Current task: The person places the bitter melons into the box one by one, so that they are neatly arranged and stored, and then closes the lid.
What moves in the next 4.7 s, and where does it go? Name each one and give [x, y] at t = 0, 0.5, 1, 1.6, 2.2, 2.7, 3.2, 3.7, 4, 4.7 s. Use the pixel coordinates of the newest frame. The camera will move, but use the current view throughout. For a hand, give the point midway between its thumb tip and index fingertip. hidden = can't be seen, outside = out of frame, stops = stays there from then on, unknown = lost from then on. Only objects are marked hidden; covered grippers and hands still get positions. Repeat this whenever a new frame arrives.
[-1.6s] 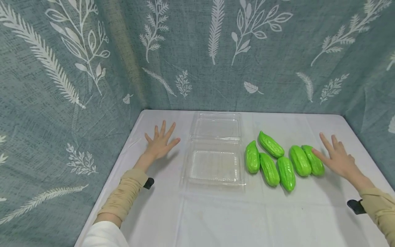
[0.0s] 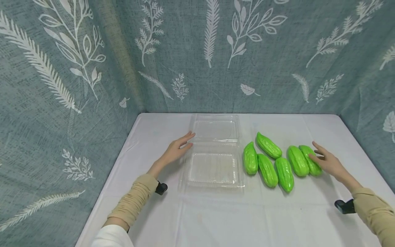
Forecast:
green bitter melon: [311, 160] [311, 160] [311, 160] [311, 160] [311, 160] [313, 158] [316, 155] [312, 150] [308, 148] [292, 147]
right hand: [300, 147] [299, 150] [299, 151] [299, 150] [299, 151] [302, 148] [308, 146] [304, 142] [302, 140] [286, 138]

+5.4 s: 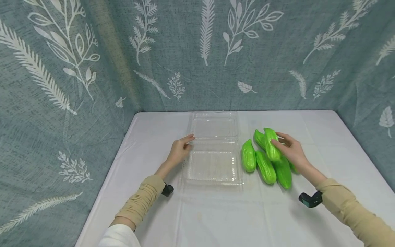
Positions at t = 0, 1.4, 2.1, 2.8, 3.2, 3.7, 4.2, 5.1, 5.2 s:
green bitter melon: [272, 145] [239, 149] [227, 152] [215, 158] [210, 160] [204, 161] [200, 161] [194, 164] [194, 164]
right hand: [265, 135] [233, 140] [219, 143] [208, 148] [204, 150] [198, 151] [194, 151] [189, 156] [190, 157]

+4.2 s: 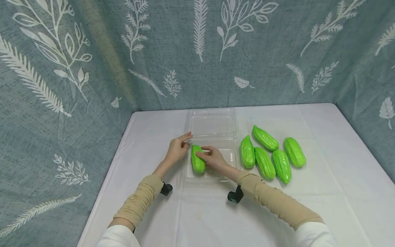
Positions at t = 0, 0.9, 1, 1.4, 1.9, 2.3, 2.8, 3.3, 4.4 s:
right hand: [191, 149] [187, 154] [187, 155] [188, 158] [188, 159] [188, 158] [190, 157] [192, 154] [203, 151]

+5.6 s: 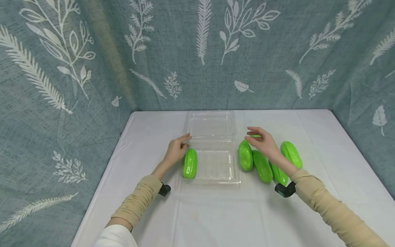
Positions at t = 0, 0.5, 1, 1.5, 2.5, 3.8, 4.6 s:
right hand: [238, 132] [256, 125] [270, 126] [275, 133] [273, 145] stops

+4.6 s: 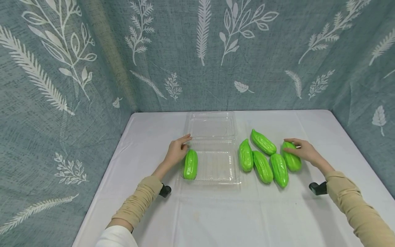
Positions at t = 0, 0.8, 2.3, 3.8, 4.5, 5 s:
green bitter melon: [291, 156] [293, 154] [289, 146] [269, 145] [260, 147] [253, 150]
right hand: [273, 144] [276, 141] [276, 132] [258, 131] [250, 132] [242, 136]

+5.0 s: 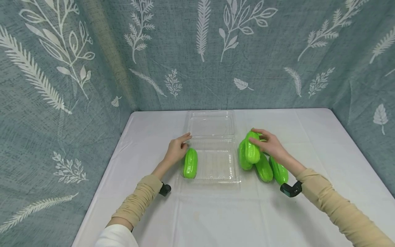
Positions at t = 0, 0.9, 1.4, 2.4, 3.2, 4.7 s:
green bitter melon: [252, 148] [243, 149] [237, 151] [225, 154] [214, 158] [203, 163]
right hand: [242, 134] [233, 136] [227, 137] [214, 140] [202, 145] [193, 150]

